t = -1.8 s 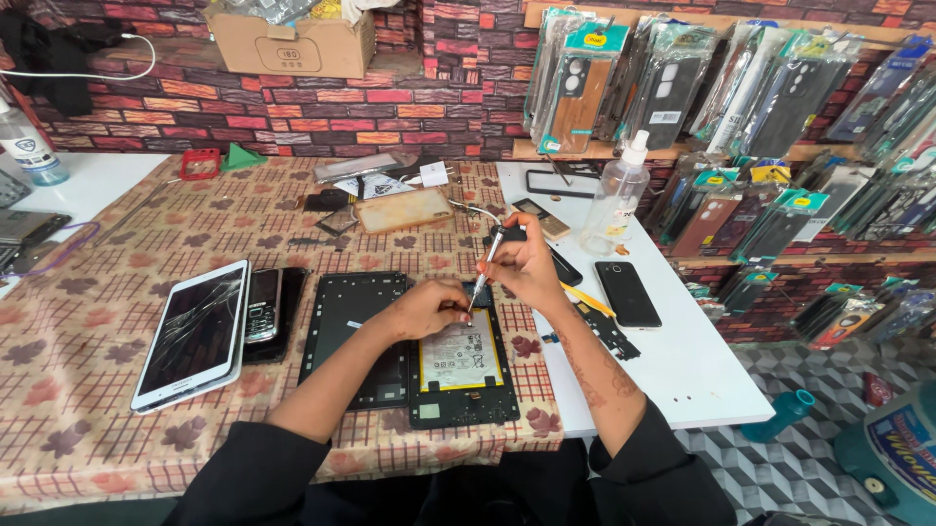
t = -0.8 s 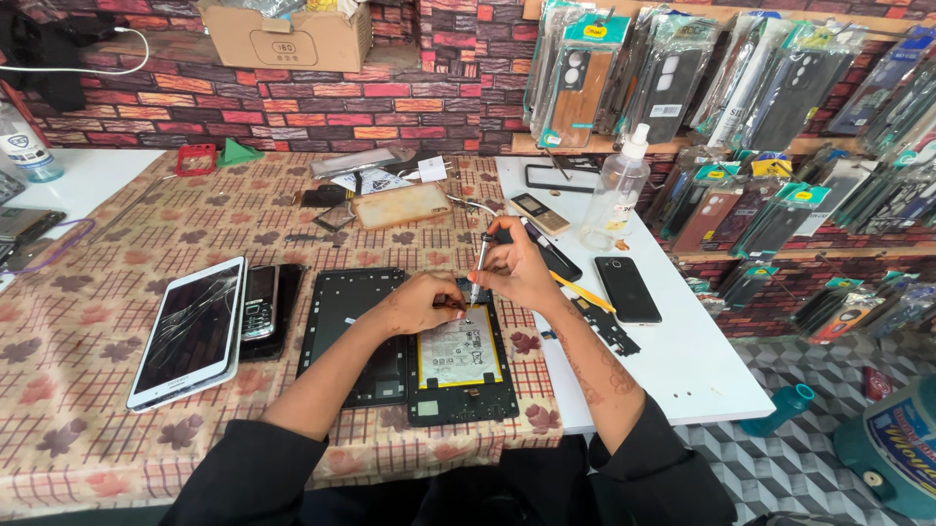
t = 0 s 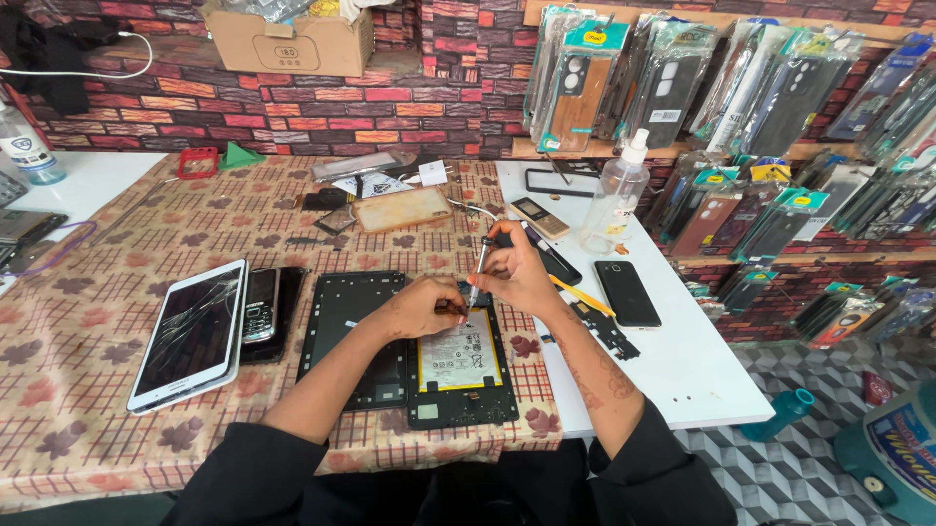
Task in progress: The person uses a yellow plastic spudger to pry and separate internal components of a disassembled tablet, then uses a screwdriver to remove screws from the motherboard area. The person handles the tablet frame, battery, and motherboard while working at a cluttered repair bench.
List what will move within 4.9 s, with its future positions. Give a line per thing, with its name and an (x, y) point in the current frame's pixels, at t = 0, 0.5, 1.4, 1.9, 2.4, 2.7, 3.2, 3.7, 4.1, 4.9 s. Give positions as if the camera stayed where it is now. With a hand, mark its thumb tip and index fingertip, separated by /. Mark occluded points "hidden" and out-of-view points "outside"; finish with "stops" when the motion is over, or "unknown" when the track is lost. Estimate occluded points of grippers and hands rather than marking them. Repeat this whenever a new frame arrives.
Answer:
left hand: (461, 324)/(459, 314) (459, 321)/(458, 312) (459, 323)/(461, 314) (450, 310)/(453, 301) (449, 309)/(453, 301) (448, 310)/(452, 302) (450, 311)/(451, 302) (452, 305)/(463, 295) (449, 311)/(467, 304) (451, 310)/(467, 308)
right hand: (472, 279)/(490, 239) (473, 278)/(491, 238) (471, 278)/(489, 238) (484, 261)/(506, 227) stops

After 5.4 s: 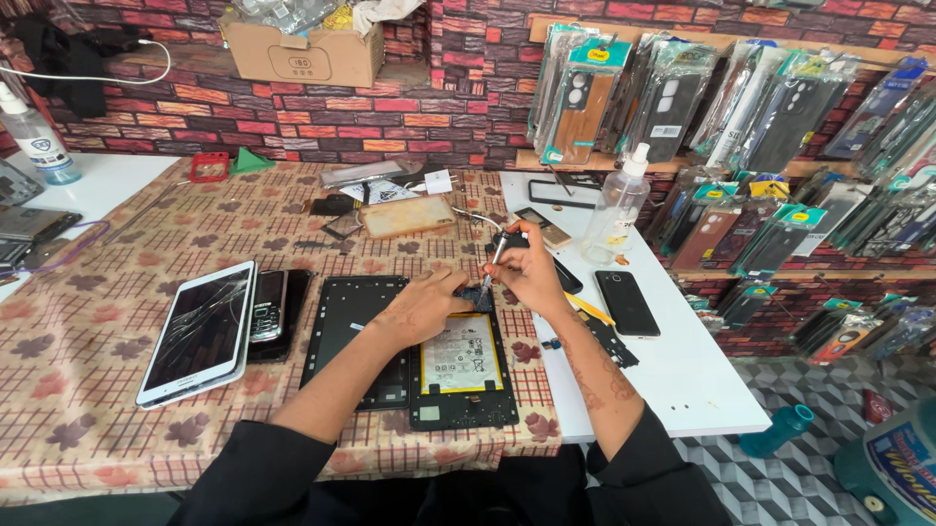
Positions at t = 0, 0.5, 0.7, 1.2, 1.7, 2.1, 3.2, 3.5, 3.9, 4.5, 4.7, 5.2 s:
left hand: (446, 311)/(471, 310) (444, 312)/(469, 309) (442, 310)/(467, 306) (447, 309)/(469, 307) (445, 310)/(469, 310) (442, 312)/(468, 309) (394, 289)/(403, 281) (394, 310)/(397, 297) (395, 300)/(398, 297) (448, 318)/(450, 310) (456, 332)/(455, 321) (450, 322)/(453, 310)
right hand: (491, 267)/(510, 233) (488, 268)/(506, 234) (489, 269)/(507, 235) (476, 281)/(488, 249) (470, 284)/(490, 244) (472, 277)/(488, 240) (473, 284)/(493, 242) stops

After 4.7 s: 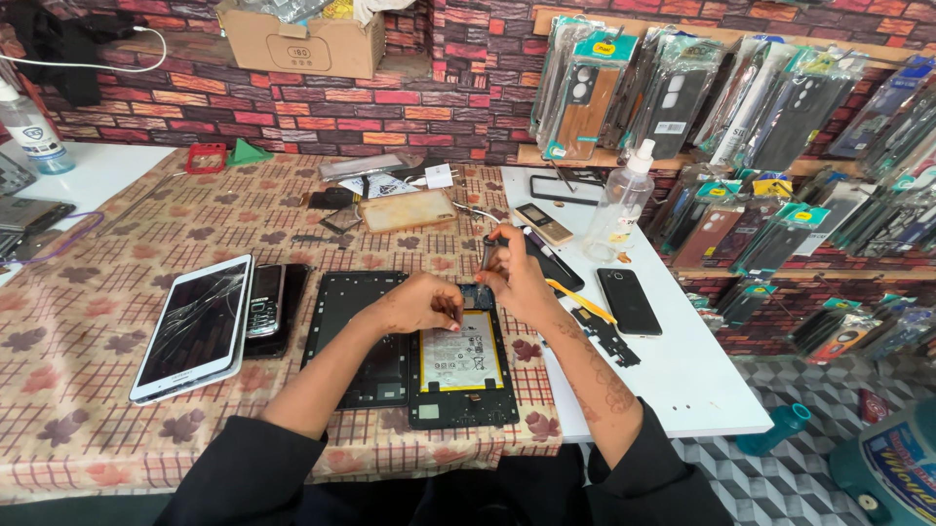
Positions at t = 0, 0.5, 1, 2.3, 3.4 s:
left hand: (455, 330)/(455, 318) (449, 319)/(453, 307) (456, 335)/(455, 324) (449, 306)/(447, 296) (442, 296)/(446, 293)
right hand: (480, 275)/(493, 236) (479, 280)/(496, 237) (478, 275)/(503, 234) (469, 290)/(487, 244) (471, 289)/(490, 245)

